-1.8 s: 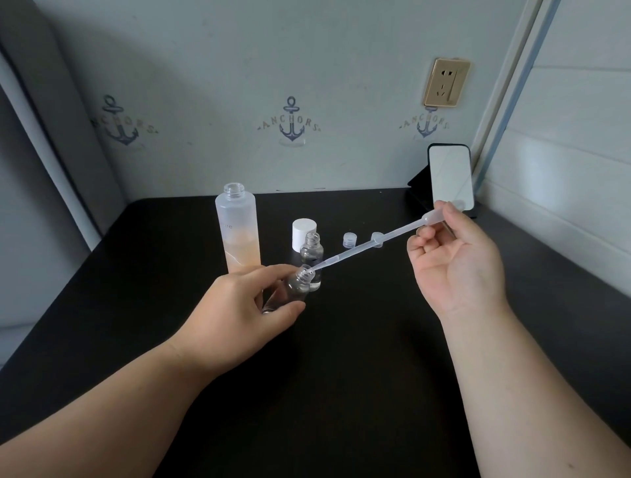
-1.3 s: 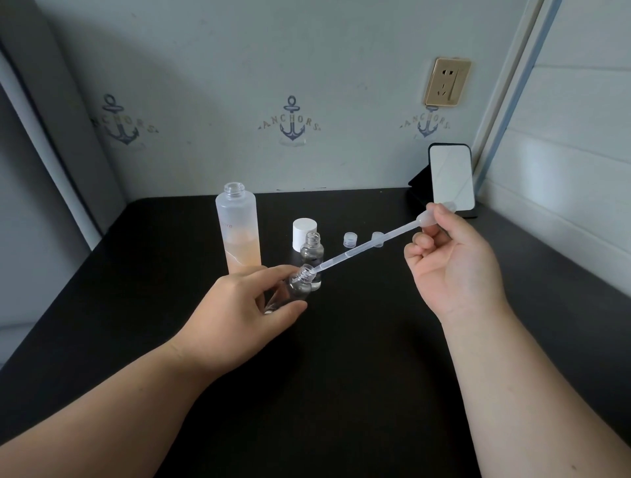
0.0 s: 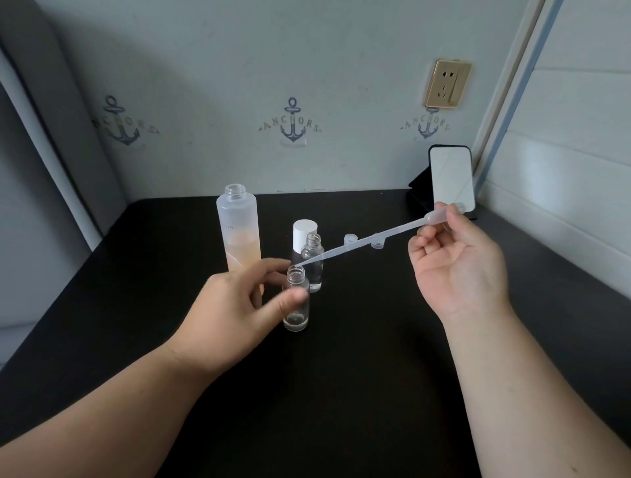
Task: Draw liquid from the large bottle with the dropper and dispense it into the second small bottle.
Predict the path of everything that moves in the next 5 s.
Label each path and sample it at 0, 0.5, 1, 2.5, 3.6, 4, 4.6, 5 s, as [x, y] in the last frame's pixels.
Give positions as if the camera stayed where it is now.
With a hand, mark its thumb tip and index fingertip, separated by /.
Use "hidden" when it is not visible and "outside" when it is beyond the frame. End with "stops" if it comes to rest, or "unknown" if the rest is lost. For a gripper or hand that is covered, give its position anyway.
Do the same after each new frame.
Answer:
translucent plastic dropper: [382, 236] [373, 221] [373, 205] [330, 247] [394, 218] [382, 234] stops
large frosted white and orange bottle: [241, 243] [240, 243] [257, 246] [270, 263] [245, 244] stops
left hand: [299, 293]/[296, 264] [268, 258]/[236, 223] [273, 268]/[264, 240] [268, 281]/[264, 237] [260, 259]/[240, 233] [264, 257]/[234, 231] [271, 271]/[265, 258] [306, 309]/[301, 290]
right hand: [437, 210]/[431, 207] [435, 208]/[429, 208] [440, 205]/[430, 207] [365, 236]/[361, 233] [448, 208]/[442, 212] [439, 208]/[434, 214] [436, 210]/[431, 212] [437, 209]/[432, 209]

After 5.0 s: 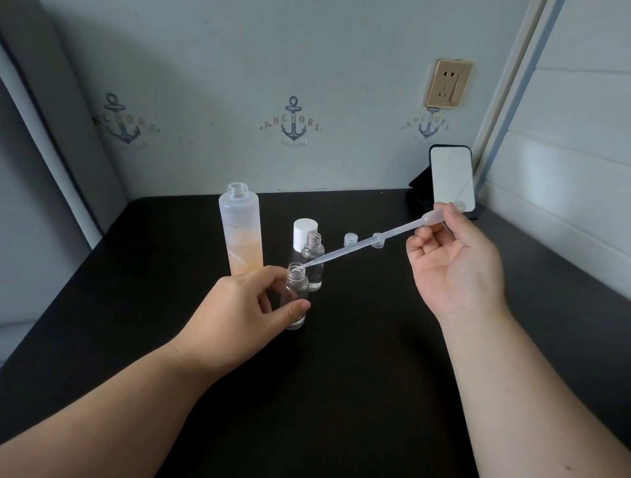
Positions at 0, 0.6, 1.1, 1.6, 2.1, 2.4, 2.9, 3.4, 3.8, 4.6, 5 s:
translucent plastic dropper: [382, 237] [380, 240] [379, 239] [387, 229] [375, 217] [372, 217] [375, 205] [376, 210] [366, 225] [332, 239] [357, 226]
large frosted white and orange bottle: [243, 241] [243, 241] [243, 241] [243, 241] [243, 241] [242, 243] [254, 242] [253, 247] [260, 255] [266, 258] [262, 255]
left hand: [306, 308]/[302, 289] [303, 306]/[306, 277] [305, 306]/[306, 277] [309, 309]/[301, 299] [227, 236]/[210, 226] [266, 252]/[239, 224] [268, 259]/[257, 232] [262, 263]/[256, 233] [264, 274]/[258, 232] [270, 277]/[262, 233] [267, 272]/[256, 229]
right hand: [438, 208]/[433, 209] [430, 208]/[432, 211] [430, 209]/[434, 212] [443, 208]/[439, 207] [435, 207]/[435, 210] [433, 207]/[430, 211] [439, 206]/[433, 208] [441, 207]/[433, 208] [420, 212]/[423, 214] [379, 227]/[370, 224] [413, 213]/[406, 216]

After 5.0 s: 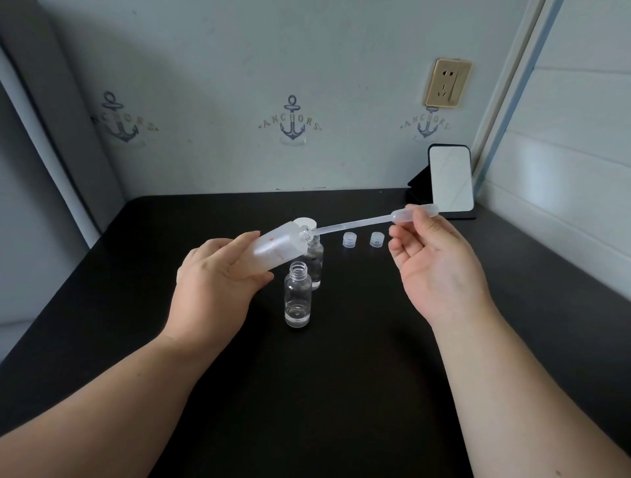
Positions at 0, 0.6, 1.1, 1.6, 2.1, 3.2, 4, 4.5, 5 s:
translucent plastic dropper: [356, 225] [384, 220] [379, 236] [380, 236] [382, 234] [371, 243] [389, 234] [379, 223] [367, 208]
large frosted white and orange bottle: [260, 254] [250, 241] stops
left hand: [265, 271]/[254, 228] [266, 257]/[252, 233] [265, 253]/[236, 227] [262, 258]/[261, 255] [302, 303]/[301, 273] [302, 306]/[302, 269] [303, 307]/[300, 281] [254, 254]/[257, 254] [263, 254]/[248, 237]
right hand: [412, 213]/[404, 216] [438, 211]/[437, 211] [434, 211]/[428, 210] [433, 210]/[426, 208] [435, 207]/[430, 206] [419, 213]/[419, 213] [445, 208]/[439, 205] [437, 209]/[431, 207] [429, 207]/[421, 210]

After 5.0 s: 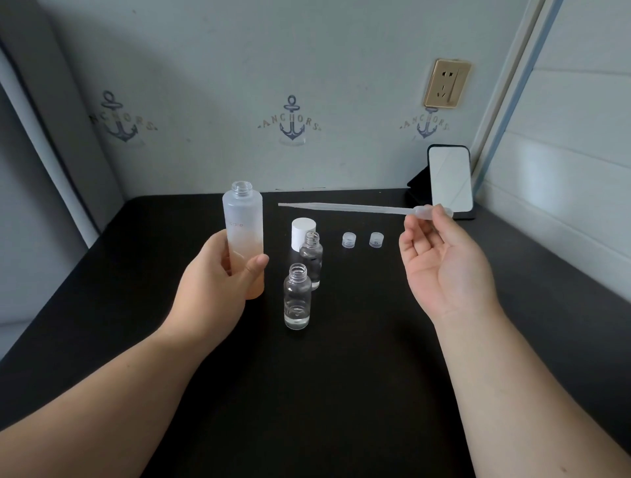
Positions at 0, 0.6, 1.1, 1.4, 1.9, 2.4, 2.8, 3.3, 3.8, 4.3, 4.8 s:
translucent plastic dropper: [367, 208] [371, 209] [351, 232] [329, 243] [350, 227] [383, 211] [384, 232] [381, 239] [381, 238] [377, 245] [371, 246]
large frosted white and orange bottle: [246, 241] [252, 245] [263, 256] [268, 259] [262, 254] [253, 244] [247, 242] stops
left hand: [262, 254]/[247, 237] [262, 262]/[257, 236] [266, 276]/[259, 233] [271, 277]/[263, 234] [265, 273]/[256, 229] [262, 263]/[252, 231] [271, 257]/[246, 233] [231, 243]/[223, 226] [311, 312]/[304, 273] [305, 312]/[308, 271] [306, 311]/[306, 271]
right hand: [428, 208]/[421, 211] [435, 207]/[424, 211] [403, 218]/[402, 220] [368, 232]/[366, 231] [404, 215]/[396, 219] [446, 205]/[439, 212] [440, 210]/[438, 216] [435, 211]/[434, 218] [436, 209]/[432, 219] [428, 211]/[423, 216] [423, 212]/[424, 216]

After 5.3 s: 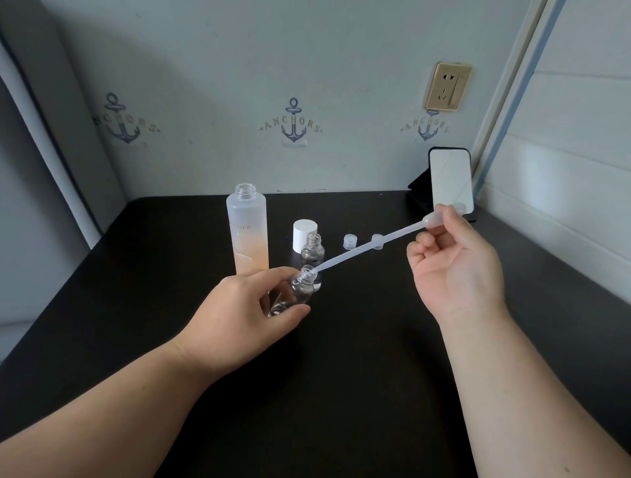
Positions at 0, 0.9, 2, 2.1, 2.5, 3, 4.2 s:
translucent plastic dropper: [384, 239] [381, 227] [373, 210] [374, 211] [370, 224] [357, 231] [367, 220]
large frosted white and orange bottle: [249, 242] [249, 242] [258, 246] [259, 246] [257, 253] [263, 256] [259, 252]
left hand: [306, 310]/[307, 273] [230, 249]/[222, 231] [271, 266]/[265, 232] [270, 266]/[265, 233] [258, 272]/[251, 231] [261, 275]/[256, 231] [260, 270]/[248, 228]
right hand: [436, 210]/[433, 212] [440, 211]/[441, 215] [436, 209]/[430, 214] [435, 208]/[430, 214] [430, 213]/[432, 216] [409, 221]/[421, 222] [429, 212]/[423, 216]

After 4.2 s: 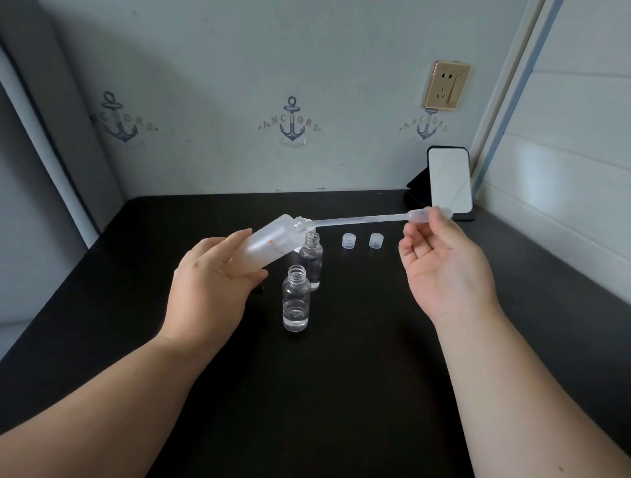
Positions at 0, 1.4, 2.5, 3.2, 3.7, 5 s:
translucent plastic dropper: [366, 219] [379, 240] [390, 237] [386, 239] [386, 238] [376, 226]
large frosted white and orange bottle: [257, 251] [242, 239] stops
left hand: [259, 269]/[247, 226] [253, 263]/[253, 246] [306, 317]/[317, 280] [304, 315]/[316, 277] [304, 314]/[311, 282] [261, 254]/[241, 229]
right hand: [427, 211]/[421, 215] [432, 215]/[429, 218] [439, 206]/[441, 216] [435, 209]/[443, 213] [438, 209]/[438, 211] [433, 210]/[435, 214]

